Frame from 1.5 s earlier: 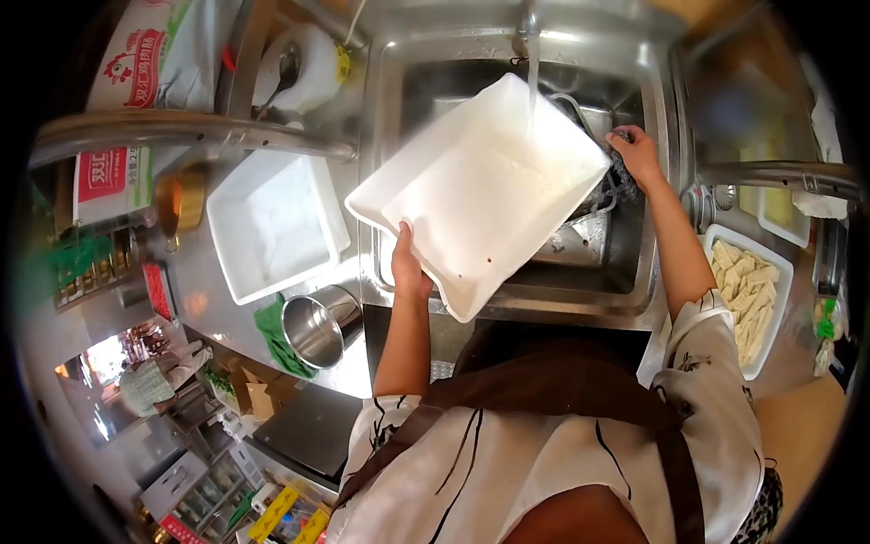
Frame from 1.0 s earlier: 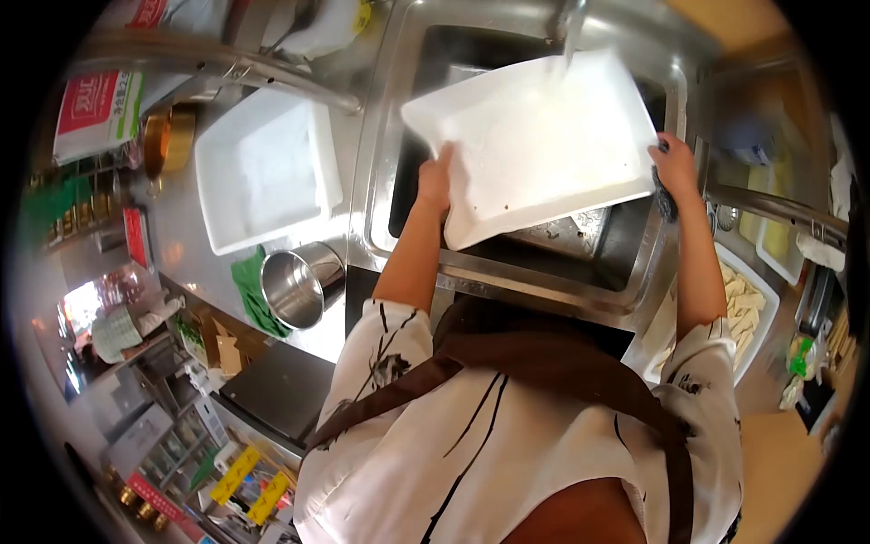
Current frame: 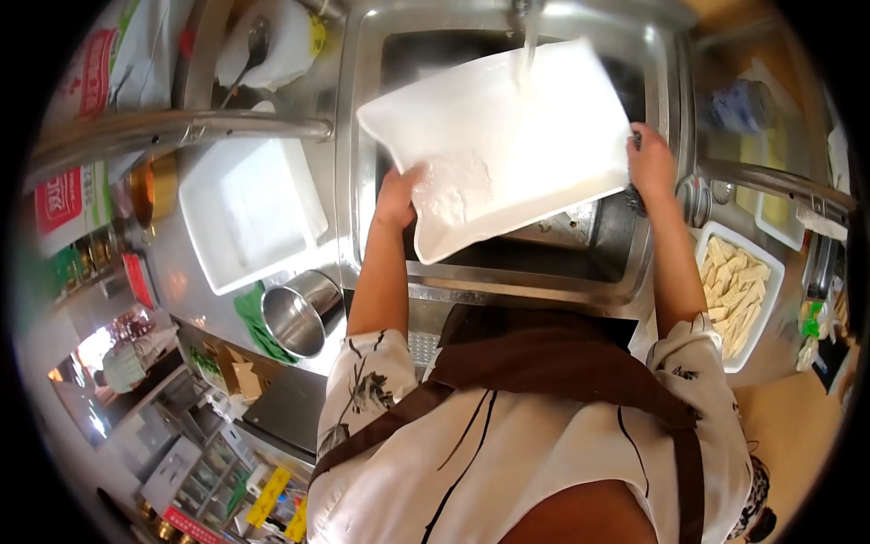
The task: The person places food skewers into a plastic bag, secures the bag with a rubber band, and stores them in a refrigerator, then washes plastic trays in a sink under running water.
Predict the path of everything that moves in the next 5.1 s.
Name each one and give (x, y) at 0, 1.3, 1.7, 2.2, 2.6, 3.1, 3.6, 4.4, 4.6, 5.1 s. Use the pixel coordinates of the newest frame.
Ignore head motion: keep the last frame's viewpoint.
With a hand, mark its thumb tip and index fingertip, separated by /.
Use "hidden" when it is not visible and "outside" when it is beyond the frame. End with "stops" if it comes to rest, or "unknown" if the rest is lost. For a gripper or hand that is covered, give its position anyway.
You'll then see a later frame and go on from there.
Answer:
white plastic tray: (500, 147) (472, 177) (501, 185) (496, 207) (472, 210) (426, 199) (457, 250) (214, 403) (212, 388) (224, 325)
steel wool scrubber: (635, 193) (603, 177) (498, 150) (529, 146) (561, 130) (568, 141) (575, 152) stops
left hand: (426, 167)/(428, 156) (419, 218)/(418, 208) (444, 221)/(445, 212) (447, 239)/(448, 227) (425, 249)/(426, 239) (375, 262)/(371, 248) (397, 332)/(377, 322) (251, 470)/(245, 460) (252, 426)/(252, 416) (250, 352)/(255, 342)
right hand: (630, 138)/(635, 124) (557, 155)/(560, 141) (470, 150)/(469, 134) (486, 142)/(491, 130) (523, 121)/(517, 105) (565, 131)/(577, 99) (539, 53)/(545, 20) (535, 18)/outside (560, 50)/(587, 22) (524, 144)/(533, 133)

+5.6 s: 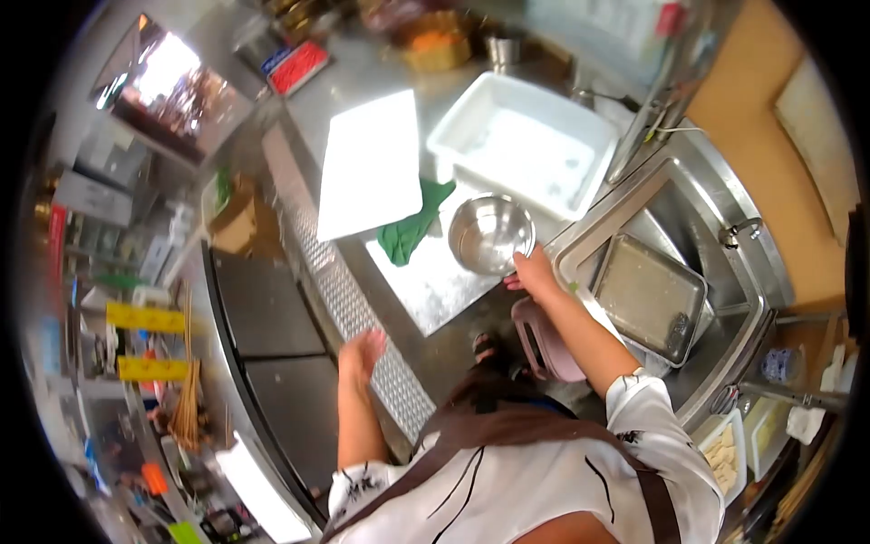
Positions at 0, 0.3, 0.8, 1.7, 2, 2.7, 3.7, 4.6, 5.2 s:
small steel pot: (491, 235) (471, 236) (469, 58) (434, 86) (437, 79) stops
white plastic tray with yellow stains: (261, 492) (261, 492) (261, 492) (257, 489) (260, 486) (264, 486) (301, 313) (610, 331) (654, 297)
white plastic tray: hidden hidden hidden (264, 487) (267, 484) (273, 484) (295, 324) (602, 332) (638, 307)
left hand: (362, 330)/(370, 329) (344, 334)/(352, 333) (309, 366)/(313, 364) (305, 526)/(313, 530) (298, 519)/(306, 522) (306, 520)/(307, 519) (293, 423)/(297, 409) (566, 319)/(560, 306) (609, 258)/(604, 255)
right hand: (513, 251)/(521, 245) (502, 240)/(498, 235) (473, 67)/(468, 73) (397, 76)/(413, 75) (330, 215)/(340, 221) (334, 328)/(347, 333) (325, 387)/(324, 369) (665, 373)/(658, 348) (711, 323)/(702, 307)

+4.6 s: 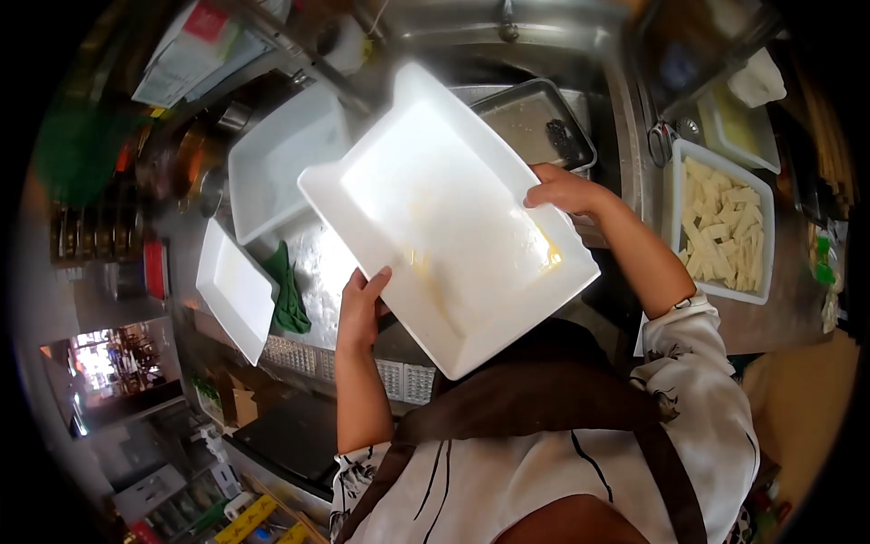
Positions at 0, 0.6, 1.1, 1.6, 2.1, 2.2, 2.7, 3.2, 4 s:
white plastic tray with yellow stains: (449, 224) (329, 164) (301, 190) (293, 176) (256, 186) (259, 184) (259, 184) (241, 185) (491, 118)
white plastic tray: (449, 230) (466, 175) (323, 195) (315, 179) (295, 188) (295, 188) hidden hidden (289, 139)
left hand: (380, 267)/(382, 256) (376, 184)/(382, 182) (279, 251)/(284, 247) (250, 238)/(241, 247) (228, 235)/(216, 236) (228, 236)/(217, 236) (228, 247)/(219, 251) (171, 286)/(174, 281) (448, 196)/(451, 184)
right hand: (529, 203)/(506, 189) (528, 115)/(513, 112) (453, 92)/(437, 93) (371, 155)/(386, 150) (327, 171)/(343, 150) (329, 163)/(342, 148) (332, 150)/(343, 134) (333, 129)/(331, 104) (554, 70)/(557, 51)

